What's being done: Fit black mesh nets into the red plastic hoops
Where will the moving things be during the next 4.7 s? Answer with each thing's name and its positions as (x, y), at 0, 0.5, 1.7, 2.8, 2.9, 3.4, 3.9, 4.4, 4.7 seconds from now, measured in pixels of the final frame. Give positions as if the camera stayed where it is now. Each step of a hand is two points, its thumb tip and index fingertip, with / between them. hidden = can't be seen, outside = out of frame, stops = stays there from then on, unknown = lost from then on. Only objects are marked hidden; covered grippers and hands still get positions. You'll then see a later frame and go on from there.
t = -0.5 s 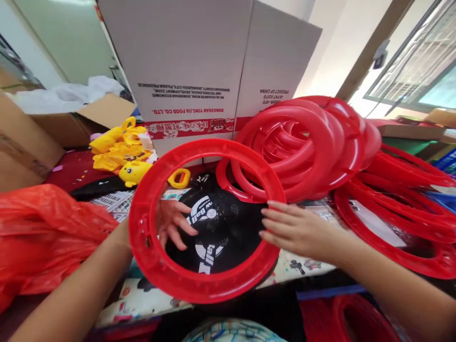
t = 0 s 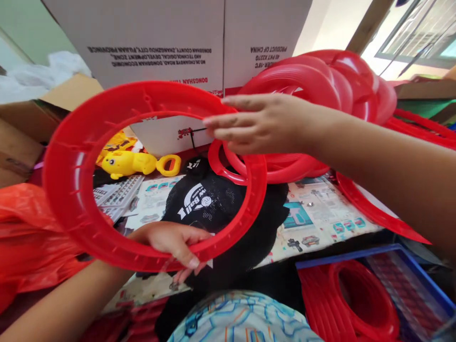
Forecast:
red plastic hoop with thin wire attached: (155, 176) (91, 213) (123, 208) (152, 205) (152, 205) (147, 211) (144, 208) stops
left hand: (197, 268)/(213, 257) (198, 185)/(197, 184) (212, 210)/(213, 198) (202, 215)/(212, 209) (202, 215)/(213, 209) (204, 222)/(217, 213) (211, 216)/(215, 208) (210, 208)/(212, 203) (214, 203)/(213, 204)
right hand: (240, 138)/(244, 142) (216, 183)/(217, 191) (210, 190)/(210, 189) (212, 206)/(203, 199) (211, 207)/(203, 199) (208, 207)/(209, 210) (206, 206)/(209, 211) (208, 205)/(211, 208) (213, 201)/(214, 201)

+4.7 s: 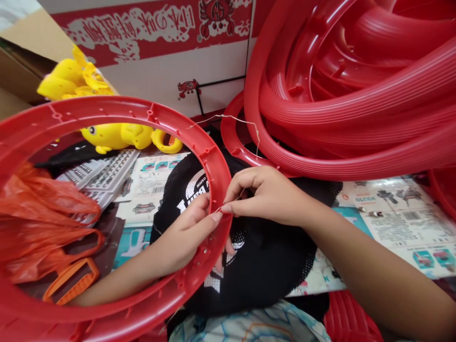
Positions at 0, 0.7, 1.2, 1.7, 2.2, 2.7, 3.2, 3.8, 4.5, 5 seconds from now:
red plastic hoop with thin wire attached: (103, 220) (81, 212) (168, 185) (159, 206) (66, 230) (59, 231) (66, 223) (116, 245) (79, 230) (76, 230)
left hand: (227, 209)/(226, 206) (225, 223)/(225, 207) (222, 207)/(227, 206) (227, 215)/(222, 183) (225, 206)/(222, 193) (227, 213)/(222, 201) (228, 218)/(227, 209) (229, 232)/(230, 195) (224, 232)/(230, 199) (227, 219)/(227, 210)
right hand: (226, 207)/(226, 208) (220, 203)/(216, 210) unknown

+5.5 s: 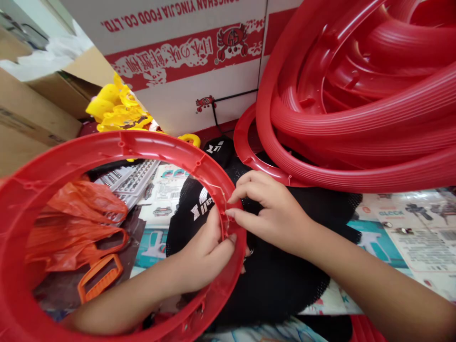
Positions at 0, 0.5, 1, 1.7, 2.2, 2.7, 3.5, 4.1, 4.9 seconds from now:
red plastic hoop with thin wire attached: (120, 239) (117, 241) (112, 244) (92, 259) (156, 222) (96, 224) (73, 254) (73, 259) (90, 277)
left hand: (237, 228)/(235, 216) (234, 227)/(238, 213) (236, 234)/(238, 218) (235, 222)/(238, 200) (223, 204)/(225, 176) (216, 195)/(214, 172) (233, 223)/(227, 189) (231, 246)/(232, 200) (231, 222)/(230, 206)
right hand: (233, 207)/(230, 207) (224, 222)/(223, 222) (232, 218)/(229, 223) (231, 217)/(222, 208) (246, 196)/(235, 186) unknown

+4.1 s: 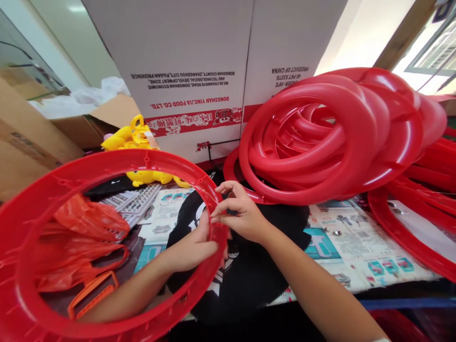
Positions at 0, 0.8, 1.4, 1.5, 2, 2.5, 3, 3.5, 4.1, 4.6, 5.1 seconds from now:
red plastic hoop with thin wire attached: (110, 249) (124, 261) (127, 255) (126, 255) (131, 255) (135, 257) (140, 258) (130, 260) (143, 267) (141, 266) (129, 268)
left hand: (221, 244)/(221, 213) (222, 223)/(219, 217) (228, 237)/(231, 228) (226, 238)/(228, 223) (227, 242)/(217, 214) (230, 246)/(218, 215) (221, 229)/(223, 219) (224, 235)/(228, 221) (230, 246)/(227, 219) (221, 225)/(217, 215) (220, 239)/(215, 224)
right hand: (210, 218)/(212, 216) (209, 220)/(210, 218) (209, 227)/(212, 223) (209, 226)/(212, 221) (211, 223)/(214, 220) (212, 222)/(215, 219) (209, 219)/(213, 221) (210, 219)/(213, 221) (210, 219)/(213, 220) (208, 219)/(211, 220) (212, 228)/(212, 227)

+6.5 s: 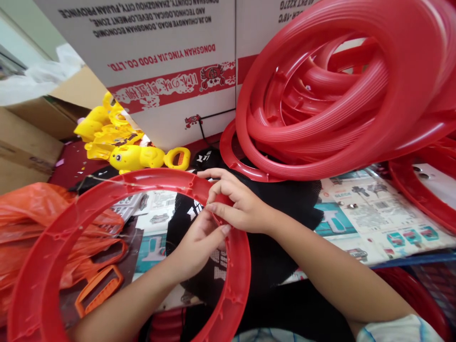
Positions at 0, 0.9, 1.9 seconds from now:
red plastic hoop with thin wire attached: (131, 271) (124, 272) (138, 279)
left hand: (230, 221)/(228, 211) (225, 230)/(225, 222) (232, 223)/(227, 212)
right hand: (208, 205)/(211, 208) (208, 225)/(205, 217) (217, 216)/(222, 216)

